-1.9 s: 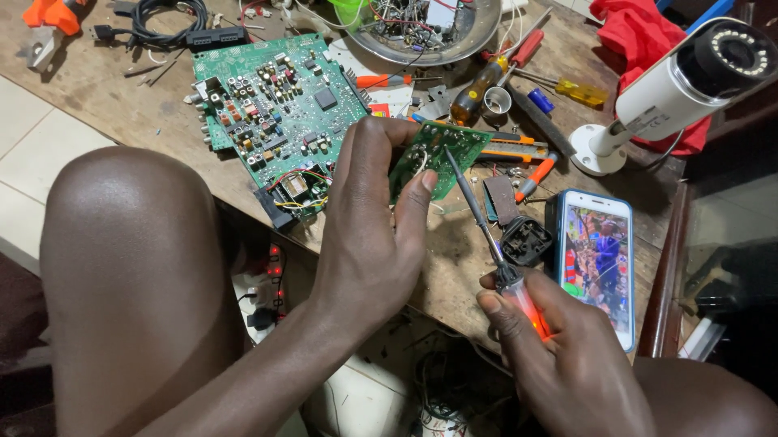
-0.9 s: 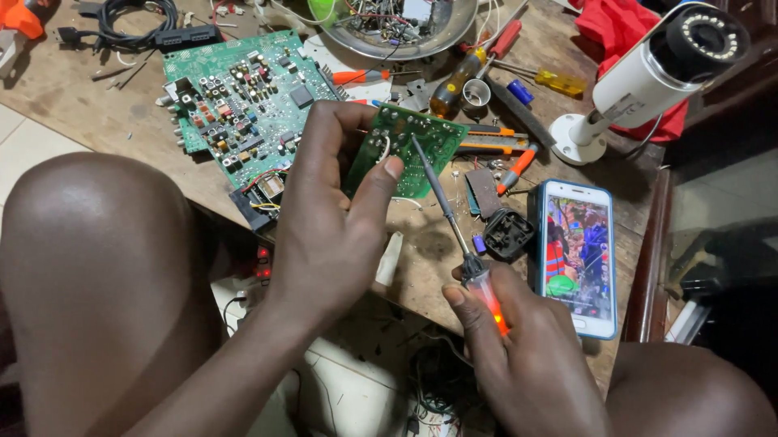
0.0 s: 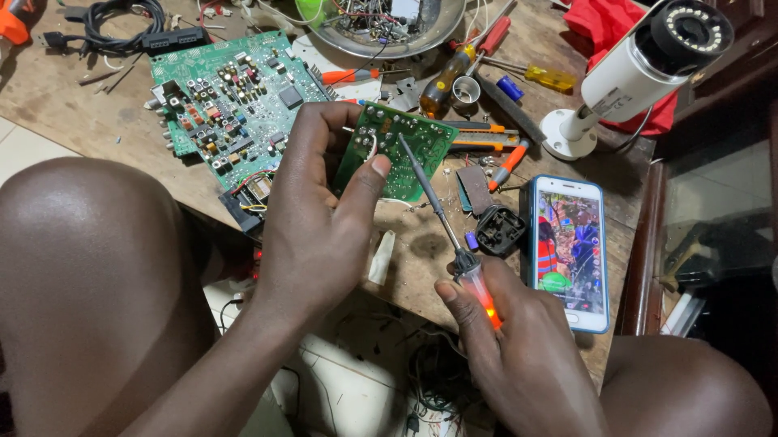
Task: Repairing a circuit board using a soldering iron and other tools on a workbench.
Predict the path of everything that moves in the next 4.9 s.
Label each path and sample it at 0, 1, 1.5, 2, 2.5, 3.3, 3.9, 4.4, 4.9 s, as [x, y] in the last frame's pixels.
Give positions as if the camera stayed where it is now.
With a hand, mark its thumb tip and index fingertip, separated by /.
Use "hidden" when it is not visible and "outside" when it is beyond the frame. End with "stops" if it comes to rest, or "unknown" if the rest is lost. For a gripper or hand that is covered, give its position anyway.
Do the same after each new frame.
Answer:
small green circuit board with white wires: [396, 152] [401, 159] [401, 158] [401, 160] [397, 156] [400, 155] [397, 160] [399, 159] [407, 139]
soldering iron with glowing orange handle: [464, 262] [467, 263] [468, 264] [468, 265] [472, 268] [471, 268] [469, 268] [471, 268] [488, 269]
left hand: [376, 168]/[369, 121] [377, 173]/[373, 128] [377, 171]/[373, 131] [376, 173]/[371, 131] [379, 177]/[369, 125] [380, 173]/[367, 123] [374, 176]/[370, 133] [379, 176]/[369, 129] [397, 186]/[387, 143]
right hand: [449, 295]/[472, 318] [452, 294]/[478, 327] [452, 295]/[474, 325] [453, 294]/[477, 329] [452, 292]/[474, 328] [448, 294]/[468, 328] [453, 297]/[476, 335] [459, 299]/[479, 333] [485, 298]/[453, 289]

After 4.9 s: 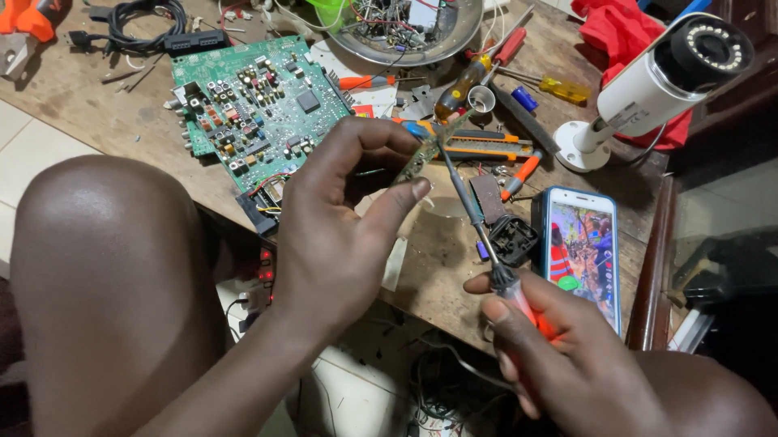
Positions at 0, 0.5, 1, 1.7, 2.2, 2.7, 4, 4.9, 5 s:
small green circuit board with white wires: [432, 148] [442, 133] [450, 135] [446, 140] [444, 149] [445, 152] [419, 158] [411, 153] [411, 154]
soldering iron with glowing orange handle: [502, 278] [534, 296] [542, 311] [540, 311] [525, 304] [523, 296] [506, 296] [503, 287] [503, 288]
left hand: [419, 194]/[412, 152] [428, 205]/[437, 205] [421, 229]/[422, 219] [431, 233]/[420, 220] [424, 204]/[401, 160] [409, 187]/[381, 143] [402, 180]/[368, 110] [393, 168]/[371, 106] [393, 168]/[371, 107]
right hand: [499, 307]/[466, 297] [538, 316]/[491, 317] [545, 329]/[498, 331] [542, 334]/[496, 331] [530, 330]/[486, 323] [524, 320]/[482, 323] [505, 322]/[465, 312] [493, 317]/[487, 345] [488, 316]/[477, 321]

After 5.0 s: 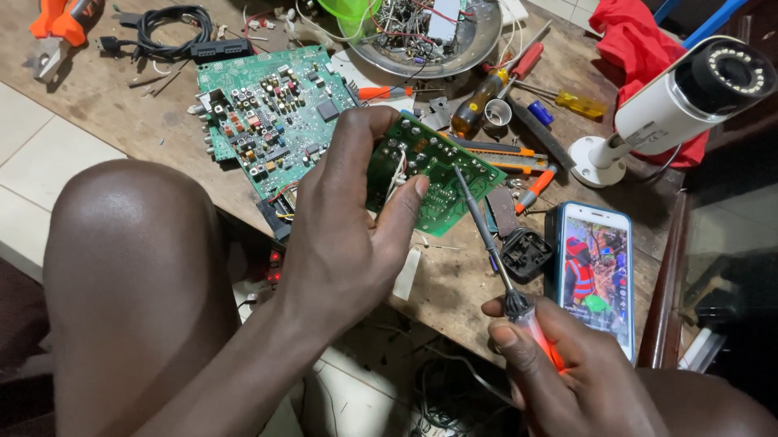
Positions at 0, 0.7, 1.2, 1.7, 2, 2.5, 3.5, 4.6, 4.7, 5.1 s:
small green circuit board with white wires: [434, 174] [418, 175] [426, 180] [434, 184] [437, 185] [434, 183] [433, 175] [508, 205] stops
soldering iron with glowing orange handle: [518, 305] [512, 305] [504, 305] [508, 305] [507, 305] [506, 306] [509, 304] [596, 337] [599, 340] [603, 341]
left hand: [415, 186]/[396, 127] [403, 189]/[398, 129] [412, 190]/[392, 141] [415, 199]/[394, 149] [418, 201]/[395, 153] [416, 201]/[392, 152] [415, 203]/[400, 155] [471, 272]/[496, 225] [500, 261]/[507, 238] [493, 266]/[508, 240]
right hand: [503, 334]/[490, 337] [499, 333]/[516, 378] [493, 332]/[473, 335] [498, 329]/[476, 334] [500, 328]/[475, 329] [501, 329]/[472, 325] [496, 333]/[477, 324] [604, 364]/[549, 345] [607, 366]/[563, 329] [613, 364]/[566, 330]

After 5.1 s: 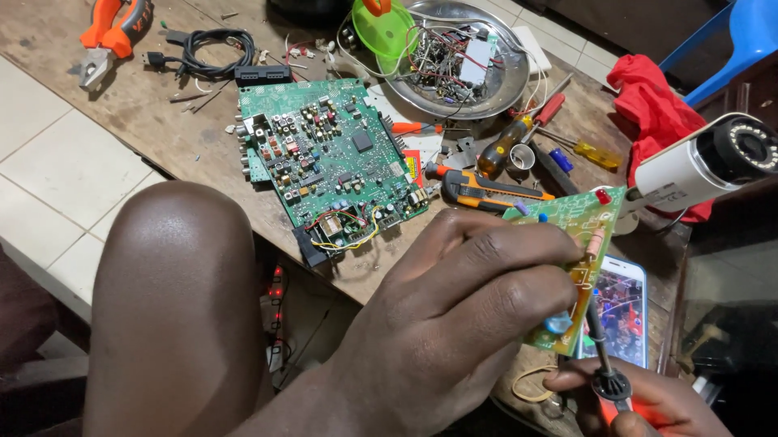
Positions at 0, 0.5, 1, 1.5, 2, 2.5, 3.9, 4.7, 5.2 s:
small green circuit board with white wires: [562, 263] [561, 262] [554, 258] [528, 257] [530, 264] [544, 265] [534, 268] [522, 234] [518, 240]
soldering iron with glowing orange handle: [611, 384] [612, 384] [606, 384] [598, 379] [595, 381] [602, 390] [601, 385] [597, 381] [576, 373]
left hand: [543, 314]/[570, 295] [538, 319]/[564, 296] [508, 335]/[555, 283] [491, 316]/[539, 255] [512, 322]/[539, 257] [516, 351]/[559, 280] [539, 361]/[550, 237] [500, 278]/[518, 214] [489, 271]/[505, 222]
right hand: [621, 408]/[574, 368] [620, 411]/[574, 375] [613, 412]/[556, 391] [605, 405]/[548, 387] [600, 404]/[547, 388] [622, 410]/[545, 398] [628, 397]/[551, 395] [622, 405]/[545, 393] [591, 403]/[531, 386]

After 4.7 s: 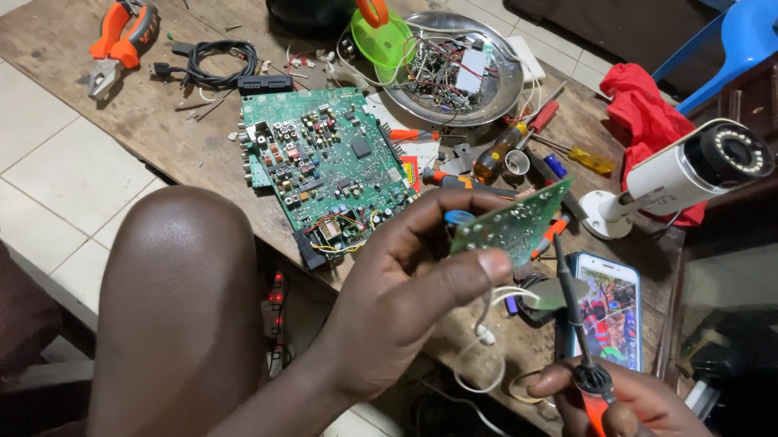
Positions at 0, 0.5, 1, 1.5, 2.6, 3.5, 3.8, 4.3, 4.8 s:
small green circuit board with white wires: [511, 231] [508, 237] [512, 236] [509, 241] [495, 239] [482, 246] [463, 249] [466, 251] [459, 250]
soldering iron with glowing orange handle: [592, 378] [572, 370] [577, 368] [576, 362] [565, 359] [546, 352] [533, 353] [544, 355] [547, 356]
left hand: [489, 273]/[508, 212] [480, 267]/[496, 220] [492, 273]/[496, 231] [486, 244]/[496, 240] [480, 236]/[484, 232] [462, 211]/[490, 204] [400, 171]/[495, 202] [415, 171]/[510, 217] [427, 182]/[486, 200]
right hand: [616, 401]/[542, 391] [586, 399]/[528, 384] [585, 399]/[535, 376] [580, 395]/[538, 368] [576, 380]/[523, 365] [543, 381]/[504, 358] [529, 386]/[496, 376] [536, 393]/[514, 373] [532, 399]/[516, 359]

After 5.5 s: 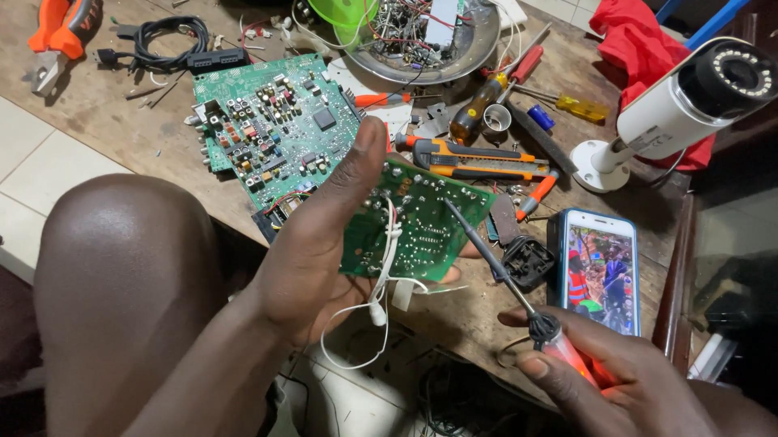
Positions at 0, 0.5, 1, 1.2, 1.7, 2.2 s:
left hand: [357, 138]/[445, 162] [361, 134]/[452, 152] [367, 151]/[416, 127] [367, 141]/[445, 153] [378, 148]/[445, 160] [370, 142]/[456, 158]
right hand: [530, 374]/[516, 334] [527, 374]/[509, 336] [529, 362]/[509, 342] [531, 356]/[508, 340] [524, 370]/[510, 331] [531, 372]/[521, 328]

